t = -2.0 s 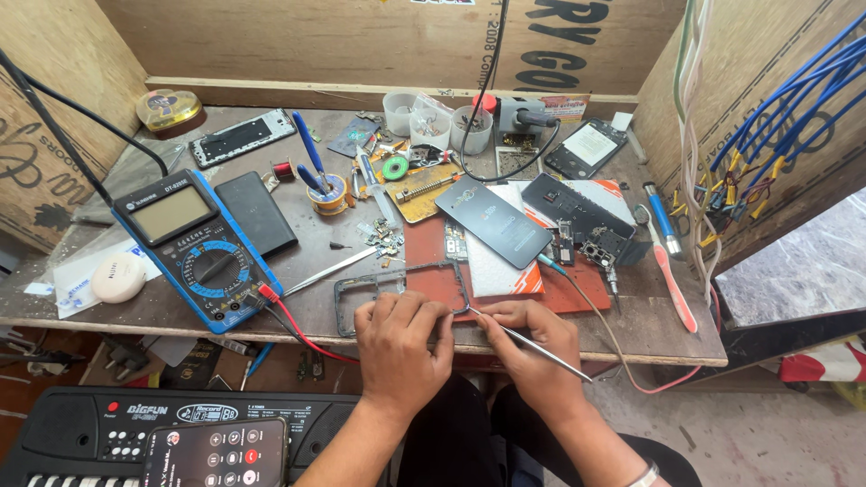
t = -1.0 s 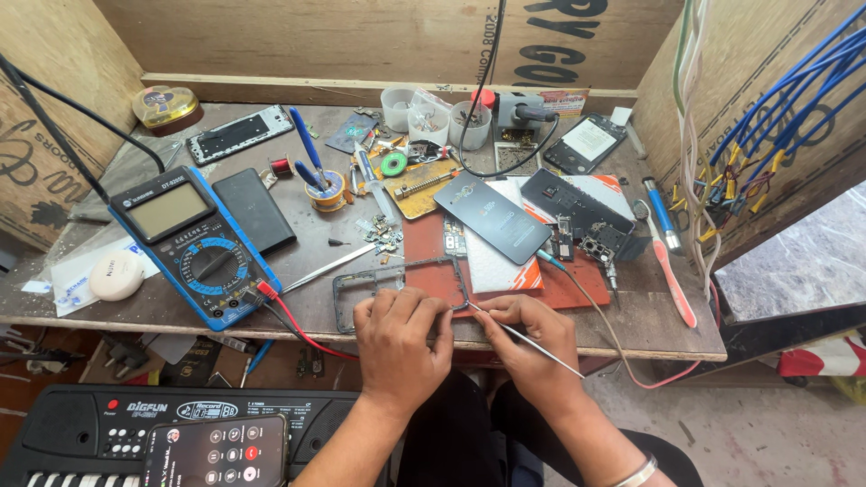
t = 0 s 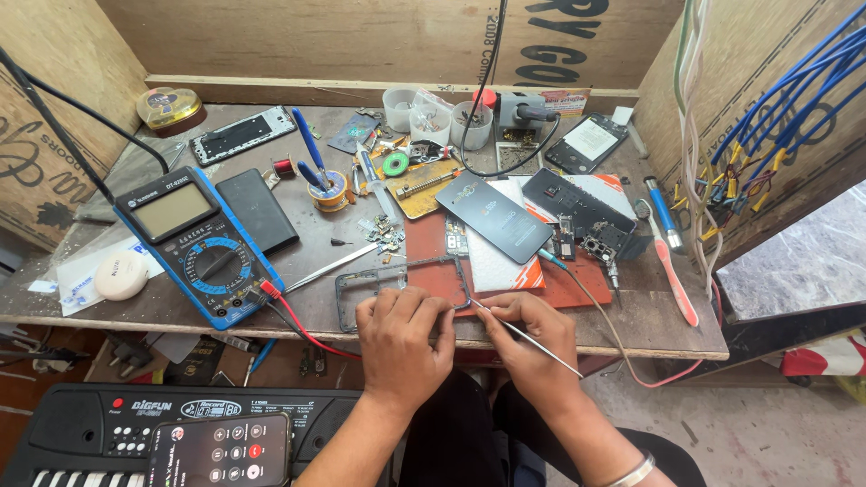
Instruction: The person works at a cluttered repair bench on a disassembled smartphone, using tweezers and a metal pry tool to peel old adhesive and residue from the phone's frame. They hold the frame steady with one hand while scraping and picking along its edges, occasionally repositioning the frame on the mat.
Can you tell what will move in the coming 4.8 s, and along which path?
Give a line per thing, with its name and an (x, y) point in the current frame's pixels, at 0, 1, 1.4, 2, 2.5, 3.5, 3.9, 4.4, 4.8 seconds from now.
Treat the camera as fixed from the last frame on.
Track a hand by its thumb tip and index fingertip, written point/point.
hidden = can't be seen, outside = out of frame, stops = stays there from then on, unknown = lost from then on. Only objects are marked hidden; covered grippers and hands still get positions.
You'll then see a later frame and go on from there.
silver metal tweezers: (528, 338) (529, 336) (520, 348) (518, 359) (536, 327) (548, 318) (595, 350) (605, 405) (596, 444)
left hand: (449, 314)/(444, 308) (450, 313)/(445, 306) (451, 313)/(446, 306) (450, 313)/(446, 309) (451, 314)/(447, 307) (451, 313)/(446, 308) (448, 311)/(445, 295) (467, 320)/(458, 317) (520, 436)/(513, 433)
right hand: (483, 314)/(492, 314) (482, 315)/(495, 311) (480, 322)/(492, 316) (479, 323)/(497, 329) (491, 305)/(491, 312) (505, 306)/(511, 317) (555, 332)/(562, 329) (571, 384)/(570, 388) (550, 432)/(558, 427)

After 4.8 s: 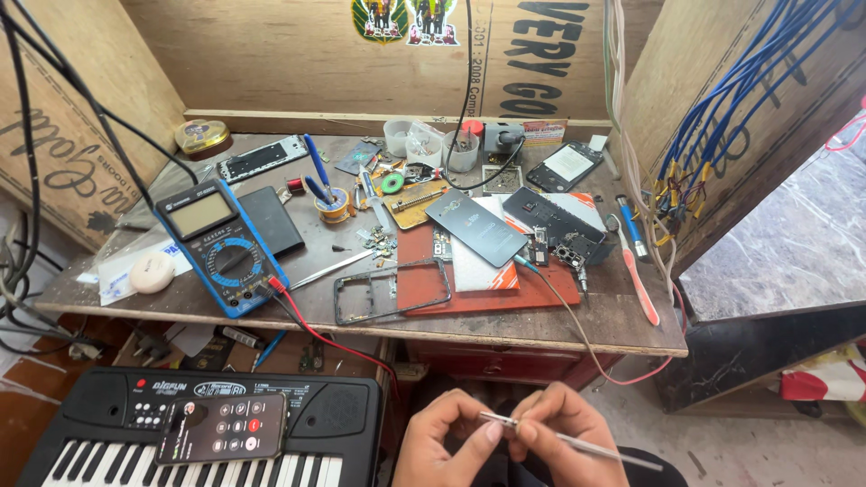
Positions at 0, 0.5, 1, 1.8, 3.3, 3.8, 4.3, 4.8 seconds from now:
silver metal tweezers: (571, 441) outside (558, 414) (515, 329) (489, 318) (493, 304) (484, 310) (483, 305)
left hand: (497, 429)/(492, 428) (494, 485)/outside (432, 405)/(417, 406) (443, 324)/(435, 298) (450, 329)/(443, 308) stops
right hand: (528, 429)/(536, 426) outside/(544, 486) (553, 413)/(561, 407) (467, 300)/(475, 300) (453, 296)/(463, 295) (453, 289)/(462, 289) stops

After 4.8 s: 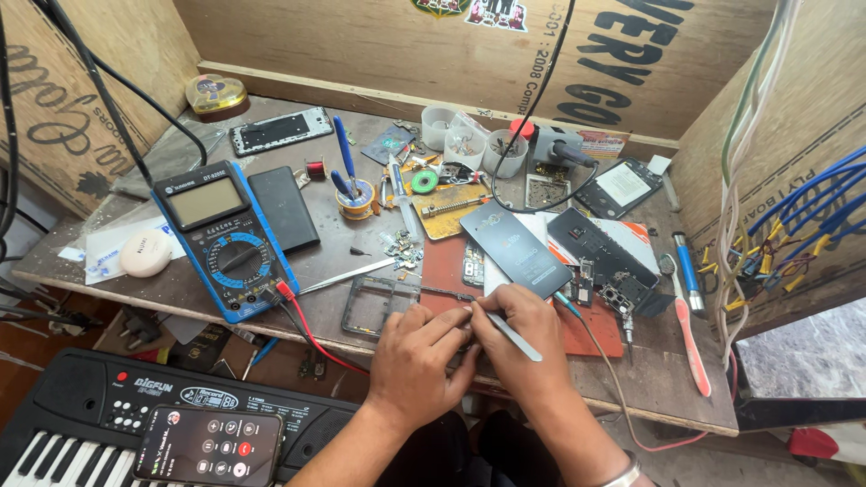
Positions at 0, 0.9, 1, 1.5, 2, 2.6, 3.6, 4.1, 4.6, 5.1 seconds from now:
silver metal tweezers: (510, 333) (547, 352) (547, 353) (539, 348) (524, 349) (533, 351) (530, 345) (527, 354) (516, 352) (525, 340)
right hand: (477, 308)/(488, 309) (500, 316)/(506, 307) (500, 320)/(508, 309) (491, 316)/(499, 310) (485, 325)/(495, 322) (488, 324)/(494, 322) (489, 321)/(496, 321) (486, 323)/(496, 323) (480, 320)/(491, 318) (484, 316)/(488, 313)

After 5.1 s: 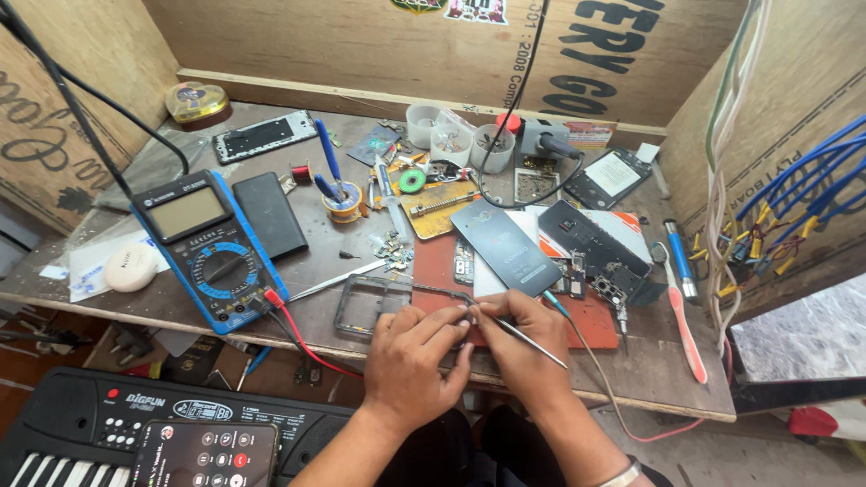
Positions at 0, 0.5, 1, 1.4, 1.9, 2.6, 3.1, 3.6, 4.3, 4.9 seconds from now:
silver metal tweezers: (520, 335) (537, 353) (529, 350) stops
left hand: (468, 349)/(463, 329) (464, 352)/(460, 334) (457, 322)/(455, 304) (464, 314)/(453, 313) (461, 312)/(452, 312) (462, 311)/(451, 310) (461, 315)/(452, 312) (458, 310)/(449, 306) (457, 319)/(448, 313) (457, 318)/(451, 314)
right hand: (477, 313)/(481, 310) (493, 316)/(502, 309) (487, 313)/(492, 302) stops

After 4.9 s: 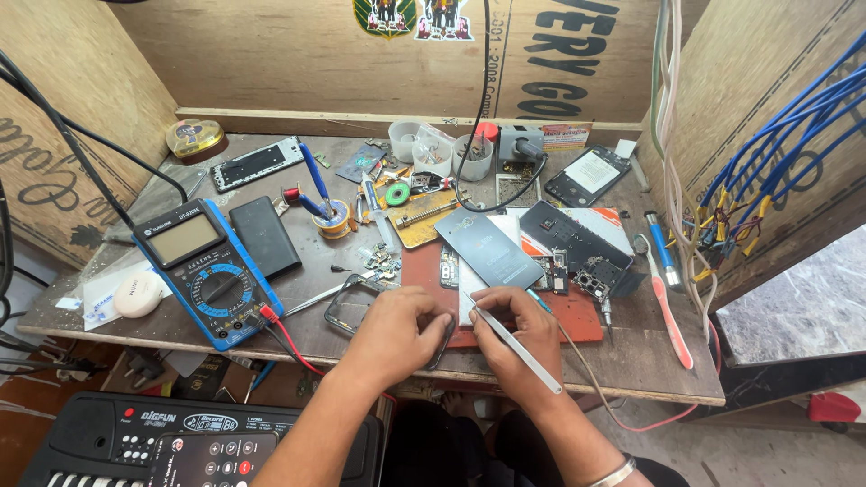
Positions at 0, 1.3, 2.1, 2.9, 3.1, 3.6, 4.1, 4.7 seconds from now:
dark grey smartphone frame: (387, 319) (392, 320) (397, 317) (397, 316) (397, 316) (399, 312) (403, 306) (407, 309)
silver metal tweezers: (517, 346) (519, 349) (531, 358) (508, 361) (499, 335) (500, 333) (504, 316) (482, 292)
left hand: (448, 322)/(443, 319) (455, 356)/(443, 328) (448, 362)/(450, 333) (447, 352)/(447, 335) stops
right hand: (475, 314)/(481, 303) (477, 311)/(484, 302) (475, 328)/(484, 321) (467, 340)/(474, 336) (457, 321)/(464, 320) (455, 319)/(464, 318) (458, 311)/(465, 313) (442, 289)/(450, 291)

